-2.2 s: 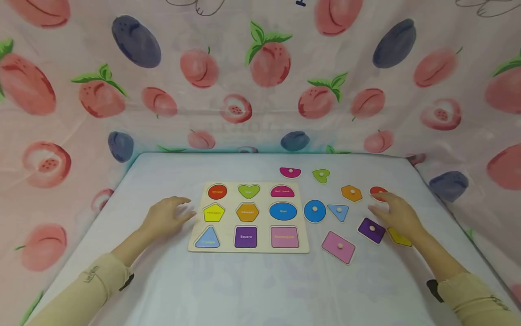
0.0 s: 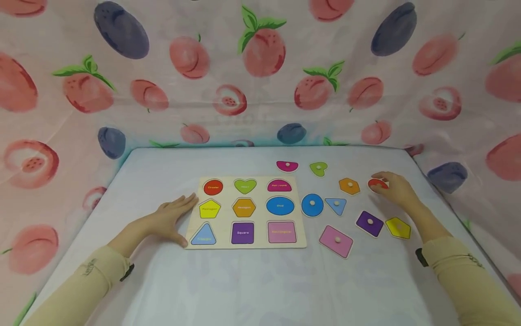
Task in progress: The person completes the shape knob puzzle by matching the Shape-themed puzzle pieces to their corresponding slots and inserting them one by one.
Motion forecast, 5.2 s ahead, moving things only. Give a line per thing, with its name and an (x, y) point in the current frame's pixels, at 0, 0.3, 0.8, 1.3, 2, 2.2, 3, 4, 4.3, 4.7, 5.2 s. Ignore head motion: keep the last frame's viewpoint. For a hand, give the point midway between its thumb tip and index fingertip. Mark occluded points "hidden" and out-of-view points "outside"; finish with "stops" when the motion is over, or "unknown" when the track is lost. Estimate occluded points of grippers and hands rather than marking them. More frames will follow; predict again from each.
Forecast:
red circle puzzle piece: (378, 185) (378, 185) (378, 185) (378, 186) (375, 186) (374, 184) (352, 177) (306, 171) (291, 172) (269, 172) (246, 179)
right hand: (372, 182) (376, 184) (380, 186) (380, 184) (377, 183) (376, 182) (353, 174) (307, 168) (292, 170) (270, 172) (246, 178)

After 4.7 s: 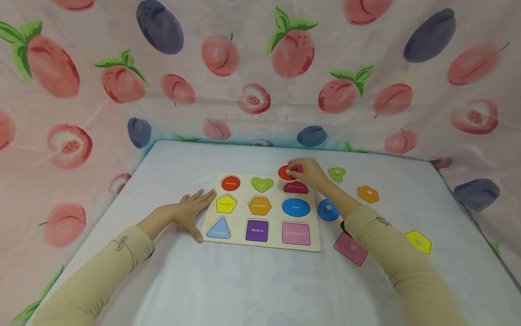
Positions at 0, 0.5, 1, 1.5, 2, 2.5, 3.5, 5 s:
red circle puzzle piece: (288, 173) (264, 178) (242, 179) (231, 181) stops
right hand: (289, 173) (264, 177) (242, 178) (232, 178) (231, 180) (230, 181) (237, 182) (286, 175)

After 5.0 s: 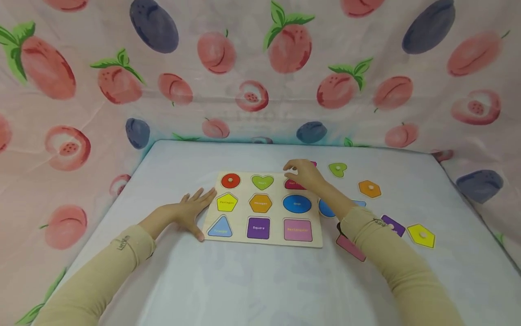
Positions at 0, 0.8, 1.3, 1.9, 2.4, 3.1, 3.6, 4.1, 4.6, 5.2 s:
green heart puzzle piece: (338, 169) (338, 169) (338, 169) (338, 169) (338, 169) (338, 170) (339, 168) (331, 168) (319, 171) (307, 177)
right hand: (286, 173) (325, 168) (342, 167) (341, 166) (341, 170) (345, 167) (344, 168) (335, 167) (322, 171) (311, 177)

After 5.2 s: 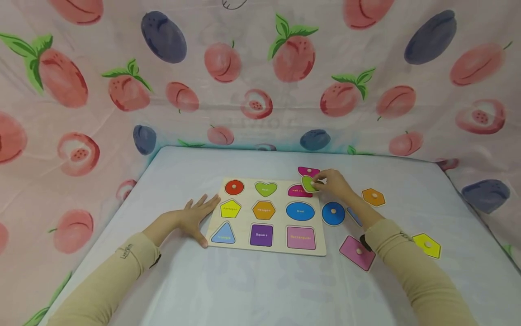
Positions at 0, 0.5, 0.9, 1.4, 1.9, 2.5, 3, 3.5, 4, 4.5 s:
green heart puzzle piece: (310, 184) (293, 190) (279, 191) (269, 189) stops
right hand: (314, 184) (296, 188) (283, 190) (272, 188) (267, 188) (266, 187) (267, 187) (268, 187) (274, 185) (285, 181)

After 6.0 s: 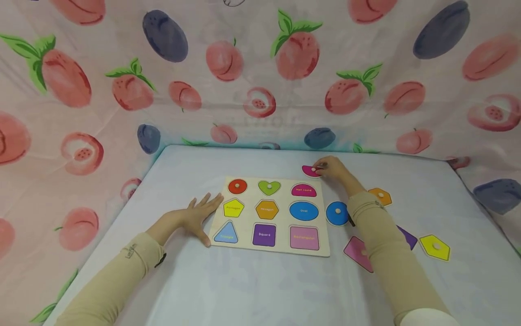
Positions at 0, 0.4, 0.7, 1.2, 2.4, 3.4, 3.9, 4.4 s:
magenta semicircle puzzle piece: (313, 170) (313, 171) (314, 170) (315, 172) (314, 174) (315, 177) (315, 182) (310, 186)
right hand: (316, 169) (315, 169) (316, 169) (318, 171) (314, 173) (316, 176) (317, 182) (312, 185)

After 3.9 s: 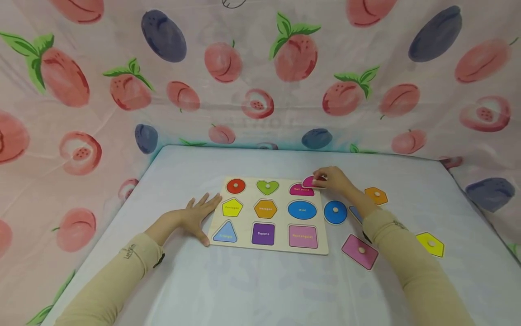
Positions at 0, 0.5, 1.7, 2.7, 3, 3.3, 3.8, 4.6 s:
magenta semicircle puzzle piece: (313, 182) (308, 186) (301, 189) stops
right hand: (315, 182) (310, 185) (302, 190) (301, 188) (306, 188) (311, 187) (318, 192) (355, 212)

